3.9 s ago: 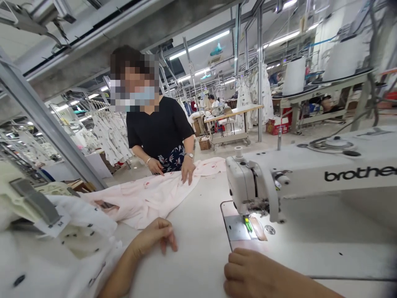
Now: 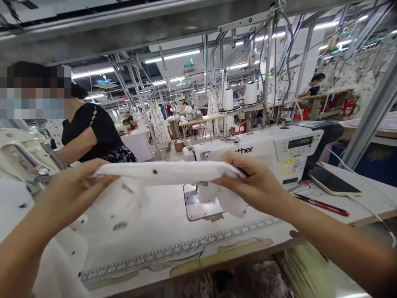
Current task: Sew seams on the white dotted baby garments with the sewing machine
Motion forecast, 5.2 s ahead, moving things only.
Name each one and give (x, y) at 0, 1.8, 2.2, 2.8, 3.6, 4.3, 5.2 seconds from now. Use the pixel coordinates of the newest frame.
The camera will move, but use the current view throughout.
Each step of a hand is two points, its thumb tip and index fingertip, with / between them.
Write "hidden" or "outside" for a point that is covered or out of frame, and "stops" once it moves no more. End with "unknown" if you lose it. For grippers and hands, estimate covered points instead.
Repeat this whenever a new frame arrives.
small white dotted bodice piece with ruffle: (164, 178) (153, 240) (158, 216) (171, 210) (176, 202) (174, 199) (173, 197)
left hand: (115, 175)/(111, 170) (145, 207)/(150, 209) (171, 209)/(176, 201) (189, 219)/(201, 211) (191, 204)/(201, 195) (190, 201)/(202, 199) (192, 199)/(202, 197)
right hand: (214, 178)/(221, 181) (193, 263)/(177, 254) (211, 252)/(214, 253) (211, 223)/(204, 216) (210, 209)/(204, 201) (209, 206)/(203, 196) (208, 204)/(202, 198)

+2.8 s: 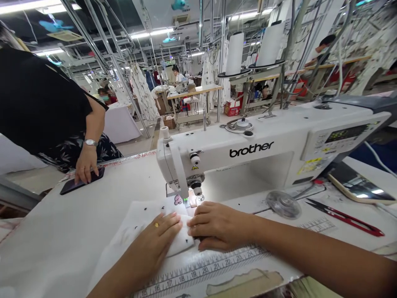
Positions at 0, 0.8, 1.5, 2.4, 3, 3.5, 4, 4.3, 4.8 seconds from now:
small white dotted bodice piece with ruffle: (143, 232) (153, 215) (149, 213) (148, 210) (147, 208) (144, 210) (141, 210) (141, 208) (126, 232)
left hand: (169, 238)/(186, 225) (174, 213)/(187, 201) (173, 210)/(189, 207) (175, 207)/(189, 204) (176, 208)/(190, 204) (171, 207)/(187, 201) (170, 207)/(187, 199) (170, 204)/(183, 198) (137, 186)/(136, 182)
right hand: (199, 252)/(190, 237) (198, 224)/(191, 211) (198, 220)/(190, 204) (196, 216)/(189, 206) (196, 217)/(189, 204) (195, 218)/(190, 206) (196, 213)/(191, 203) (198, 201)/(198, 186) (204, 190)/(201, 187)

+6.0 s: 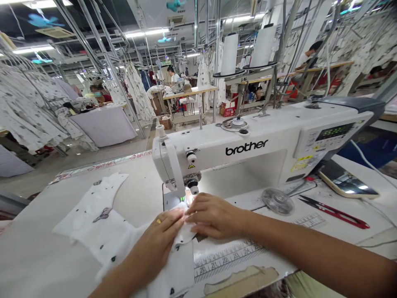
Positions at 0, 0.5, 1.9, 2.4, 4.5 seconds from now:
small white dotted bodice piece with ruffle: (124, 240) (125, 231) (125, 223) (125, 225) (153, 259)
left hand: (174, 231)/(190, 219) (174, 219)/(190, 208) (168, 216)/(187, 210) (167, 218)/(186, 213) (152, 280)/(154, 274)
right hand: (192, 233)/(185, 224) (190, 219)/(187, 209) (193, 223)/(186, 212) (192, 224)/(186, 214) (184, 268)/(175, 256)

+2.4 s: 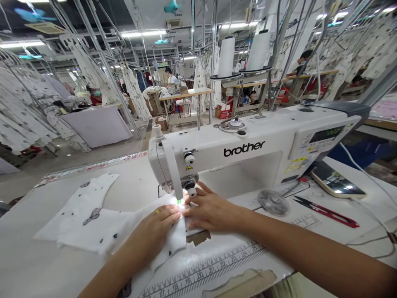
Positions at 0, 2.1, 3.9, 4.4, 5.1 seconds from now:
small white dotted bodice piece with ruffle: (118, 230) (141, 279) (164, 259) (152, 261) (118, 266)
left hand: (163, 222)/(183, 216) (146, 289)/(149, 283) unknown
right hand: (189, 227)/(183, 218) (181, 276)/(172, 262) (186, 226)/(176, 222) unknown

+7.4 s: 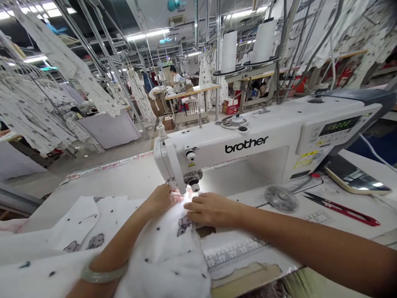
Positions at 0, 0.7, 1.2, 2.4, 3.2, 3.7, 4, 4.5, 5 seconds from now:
small white dotted bodice piece with ruffle: (105, 222) (110, 225) (113, 226) (116, 224) (113, 224) (116, 224) (121, 221) (116, 216) (113, 214)
large white dotted gathered garment panel: (155, 261) (160, 254) (164, 258) (166, 256) (163, 266) (163, 268) (165, 264) (155, 258) (151, 258)
left hand: (182, 196)/(175, 200) (178, 204)/(174, 211) (178, 204)/(176, 207) unknown
right hand: (192, 218)/(192, 217) (192, 228)/(194, 223) (191, 227)/(186, 216) (191, 214)/(190, 207) (197, 214)/(196, 210) (203, 242)/(204, 233) (203, 240)/(207, 232) (199, 225)/(203, 221) (194, 224)/(189, 209)

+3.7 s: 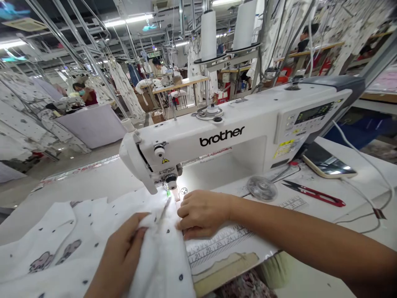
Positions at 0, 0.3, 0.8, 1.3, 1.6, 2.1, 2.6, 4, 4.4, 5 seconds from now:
small white dotted bodice piece with ruffle: (90, 230) (97, 226) (89, 221) (86, 219) (85, 218) (83, 217) (85, 214) (33, 236) stops
large white dotted gathered garment panel: (140, 272) (142, 267) (131, 262) (127, 263) (126, 264) (121, 259) (124, 254) (90, 286) (58, 280) outside
left hand: (146, 228)/(155, 216) (161, 236)/(176, 222) (169, 228)/(171, 210) (151, 207)/(150, 213) (151, 217)/(161, 207) (156, 222)/(174, 211) (166, 209)/(173, 208) (156, 229)/(158, 208) (111, 256)/(134, 229) outside
right hand: (184, 238)/(187, 229) (185, 236)/(190, 228) (181, 222)/(186, 217) (176, 221)/(171, 207) (174, 219)/(168, 208) (179, 216)/(179, 213) (180, 211)/(178, 209) outside outside outside

